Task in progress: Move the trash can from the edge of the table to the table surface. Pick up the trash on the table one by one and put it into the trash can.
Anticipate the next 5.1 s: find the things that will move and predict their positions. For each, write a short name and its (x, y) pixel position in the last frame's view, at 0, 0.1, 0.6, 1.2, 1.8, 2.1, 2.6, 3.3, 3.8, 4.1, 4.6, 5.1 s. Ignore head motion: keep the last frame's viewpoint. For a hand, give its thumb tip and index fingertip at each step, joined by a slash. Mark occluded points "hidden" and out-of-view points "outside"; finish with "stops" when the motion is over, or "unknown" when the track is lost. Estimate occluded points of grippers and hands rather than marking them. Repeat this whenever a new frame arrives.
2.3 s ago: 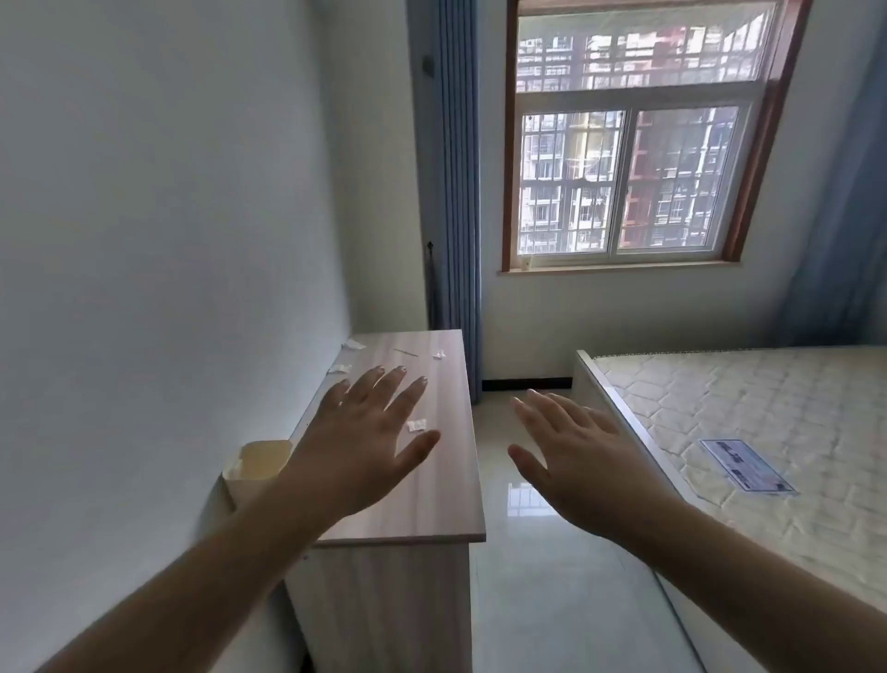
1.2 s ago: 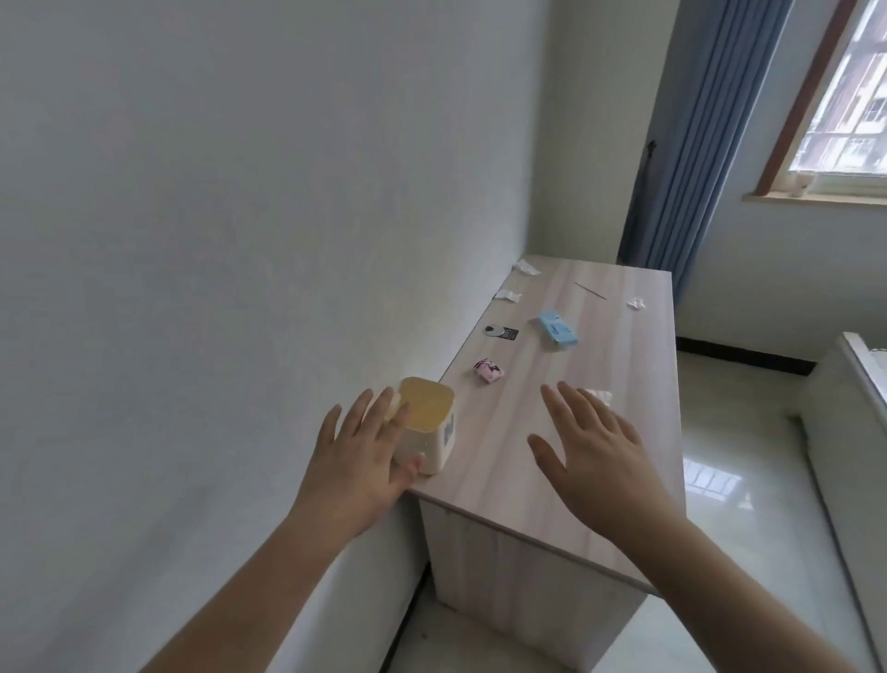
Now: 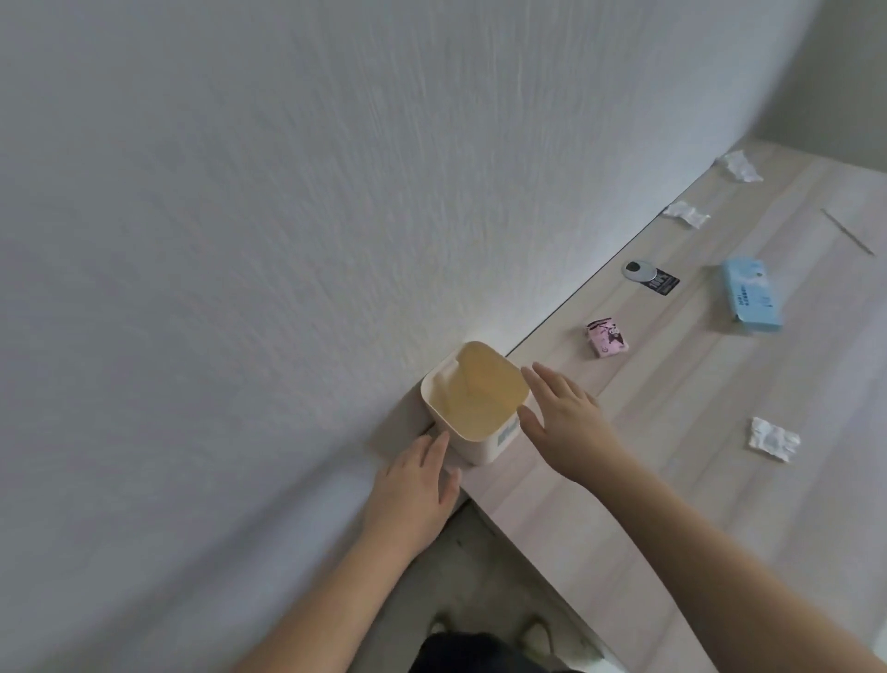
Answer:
cream plastic trash can: (475, 400) (475, 400) (482, 399) (530, 442) (531, 443) (538, 453) (541, 466) (666, 605) outside outside outside outside
left hand: (455, 467)/(440, 425) (455, 458)/(438, 423) (444, 396)/(452, 399) (470, 443)/(479, 444) (478, 393)/(488, 396) (478, 404)/(501, 435) (506, 431)/(502, 451) (624, 545)/(607, 553) outside outside outside outside
right hand: (521, 403)/(526, 363) (515, 393)/(520, 355) (523, 390)/(525, 370) (585, 421)/(566, 410) (592, 461)/(577, 457) (601, 446)/(572, 448) (614, 486)/(576, 480) outside/(718, 657) outside outside outside outside

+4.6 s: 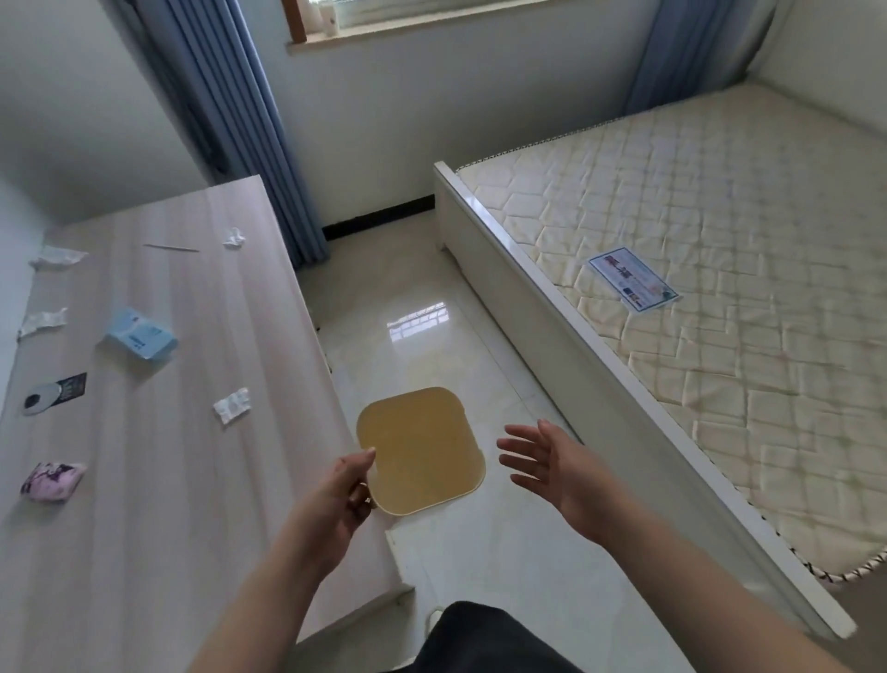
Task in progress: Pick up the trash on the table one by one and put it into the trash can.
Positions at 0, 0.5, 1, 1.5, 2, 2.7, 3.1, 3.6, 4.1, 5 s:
cream plastic trash can: (420, 451) (410, 390) (369, 346) (285, 421) (211, 460) (171, 457) (171, 447) (166, 445) (166, 460) (77, 465)
small folded white tissue: (233, 405) (233, 405) (233, 405) (233, 405) (233, 405) (233, 405) (235, 411) (156, 382) hidden hidden
left hand: (377, 456)/(383, 466) (376, 399)/(388, 401) (344, 366)/(347, 368) (264, 456)/(264, 458) (186, 506)/(187, 517) (165, 496)/(170, 500) (166, 485)/(174, 486) (154, 485)/(160, 494) (151, 499)/(158, 509) (79, 507)/(90, 506)
right hand: (539, 421)/(505, 430) (515, 362)/(497, 374) (467, 296)/(456, 307) (374, 314)/(366, 326) (277, 349)/(266, 349) (259, 388)/(218, 405) (242, 401)/(235, 405) (163, 380)/(152, 385) (157, 424)/(143, 428) (60, 442)/(38, 454)

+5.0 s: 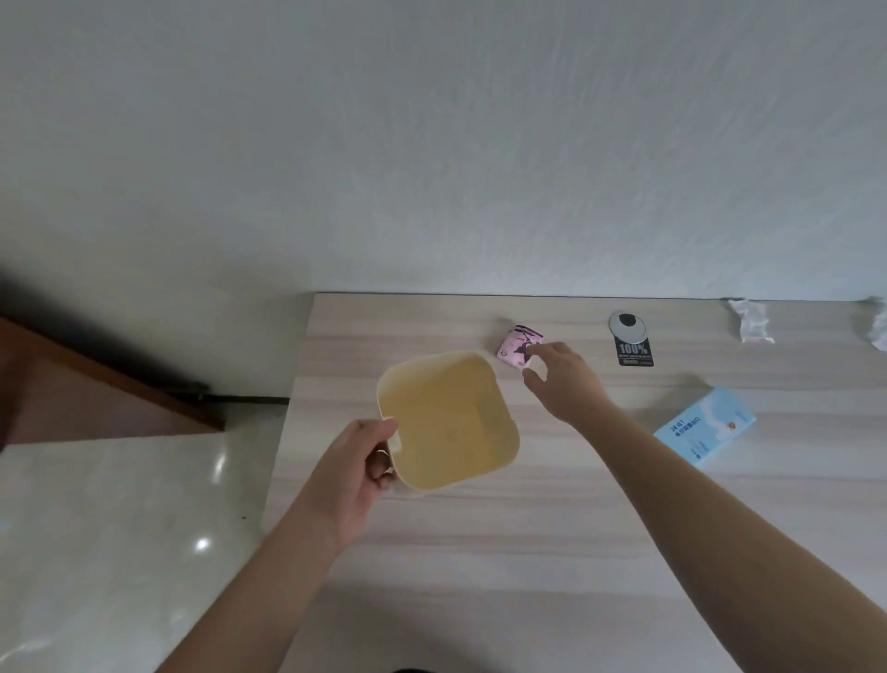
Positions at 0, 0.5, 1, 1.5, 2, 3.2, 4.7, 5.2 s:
cream plastic trash can: (448, 420) (432, 401) (452, 422) (487, 483) (522, 541) outside outside outside
pink patterned packet: (518, 346) (513, 346) (522, 395) (549, 444) (565, 544) (579, 512) stops
small crumpled white tissue: outside outside outside outside outside outside outside (875, 571)
left hand: (394, 426)/(388, 437) (380, 411)/(378, 422) (401, 433)/(395, 443) (436, 488)/(427, 506) (482, 536)/(470, 544) outside outside outside
right hand: (529, 373)/(528, 352) (513, 382)/(507, 347) (544, 408)/(530, 395) (577, 437)/(572, 428) (563, 556)/(567, 533) outside outside outside

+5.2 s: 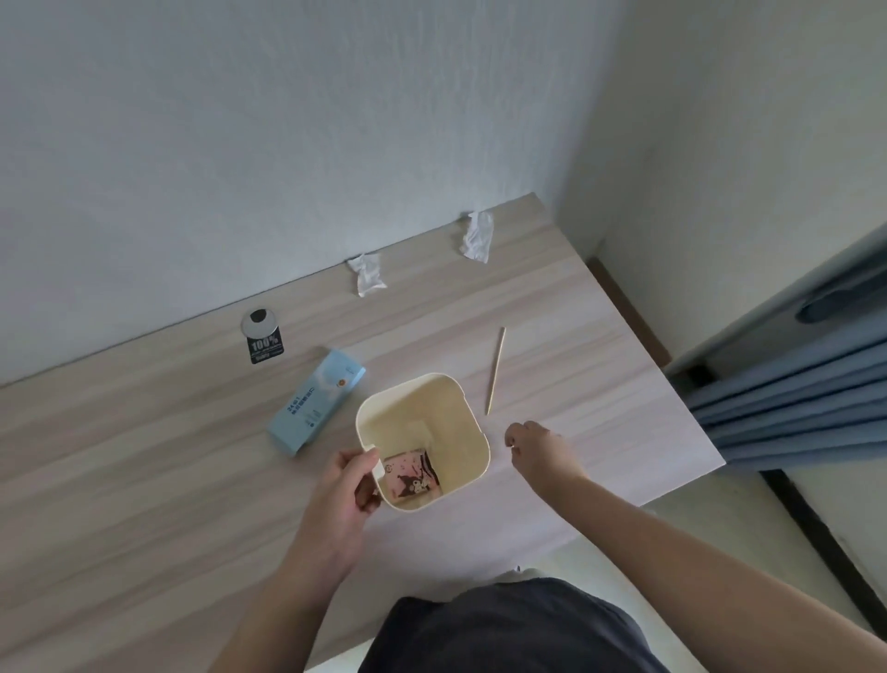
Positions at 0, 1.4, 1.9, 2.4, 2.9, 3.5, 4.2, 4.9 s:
cream plastic trash can: (423, 440) (379, 419) (390, 433) (366, 446) (286, 486) (187, 530) (200, 518) (291, 477)
small crumpled white tissue: (510, 444) (388, 477) stops
thin wooden stick: (495, 370) (496, 370) (503, 360) (398, 395) (302, 468) (371, 396) stops
light blue cardboard box: (316, 401) (316, 401) (316, 401) (316, 401) (316, 401) (332, 395) (348, 386) (358, 424)
left hand: (375, 453)/(374, 459) (332, 446)/(332, 450) (347, 461)/(346, 465) (332, 473)/(328, 486) (243, 522)/(244, 530) (137, 570)/(130, 586) (150, 555)/(144, 570) (250, 496)/(249, 514)
right hand: (526, 446)/(512, 440) (500, 373)/(503, 365) (505, 375)/(509, 368) (395, 412)/(399, 405) (295, 450)/(299, 443) (315, 449)/(280, 399) (311, 425)/(298, 370) (294, 473)/(277, 397)

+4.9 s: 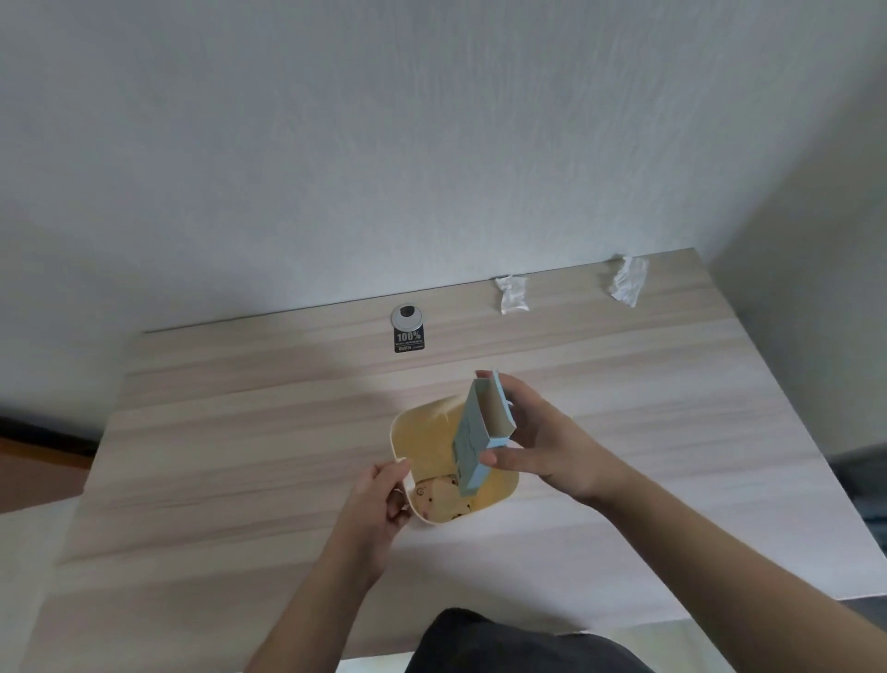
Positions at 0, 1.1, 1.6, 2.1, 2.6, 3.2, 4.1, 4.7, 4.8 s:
cream plastic trash can: (443, 461) (553, 446) (531, 446) (490, 450) (552, 426) (525, 388) (478, 393) (545, 393) (553, 390)
light blue cardboard box: (482, 432) (539, 391) stops
crumpled white tissue: (511, 293) (511, 293) (511, 293) (511, 293) (511, 293) (511, 293) (519, 297) (553, 300) (559, 341)
left hand: (407, 467)/(403, 483) (511, 458)/(512, 468) (485, 459)/(482, 471) (449, 460)/(442, 475) (514, 451)/(515, 468) (492, 412)/(491, 428) (443, 416)/(442, 429) (508, 401)/(506, 413) (521, 396)/(517, 409)
right hand: (481, 456)/(471, 383) (691, 370)/(677, 350) (643, 382)/(635, 352) (601, 386)/(597, 353) (629, 357)/(618, 319) (566, 334)/(553, 302) (530, 326)/(532, 309) (601, 321)/(588, 323) (598, 364)/(586, 366)

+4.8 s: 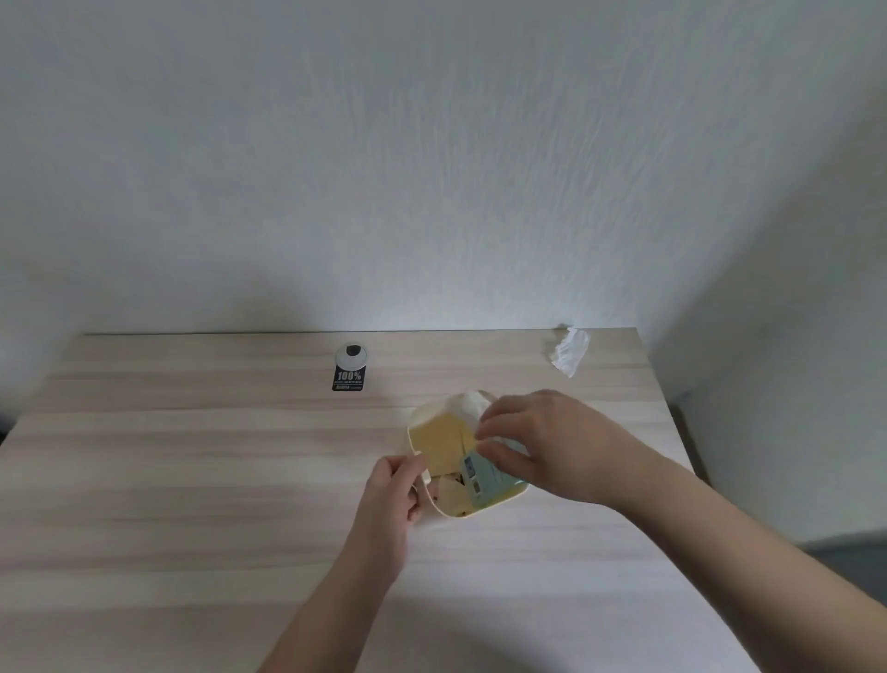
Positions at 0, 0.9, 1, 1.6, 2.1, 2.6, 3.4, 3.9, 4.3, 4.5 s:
cream plastic trash can: (457, 455) (544, 435) (546, 431) (548, 421) (530, 449) (581, 449) (512, 485) (440, 520) (424, 532) (433, 544)
light blue cardboard box: (489, 473) (489, 473) (489, 473) (489, 473) (489, 473) (489, 473) (577, 482) (455, 520) (455, 543) (455, 543)
crumpled white tissue: (468, 407) (535, 432) (535, 432) (535, 432) (535, 432) (535, 432) hidden hidden hidden hidden
larger crumpled white tissue: (568, 350) (568, 350) (568, 350) (571, 349) (590, 384) (681, 359) hidden hidden hidden hidden
left hand: (424, 457)/(419, 469) (506, 438)/(503, 451) (511, 439)/(504, 448) (518, 434)/(513, 439) (494, 463)/(495, 480) (549, 461)/(546, 466) (469, 497)/(461, 508) (396, 532)/(388, 541) (360, 539)/(354, 562) (367, 545)/(360, 573)
right hand: (478, 440)/(475, 439) (645, 393)/(642, 371) (643, 397)/(642, 378) (573, 378)/(566, 351) (597, 407)/(590, 393) (706, 364)/(707, 352) (630, 471)/(630, 419) (477, 525)/(482, 505) (516, 505)/(505, 482) (520, 527)/(486, 510)

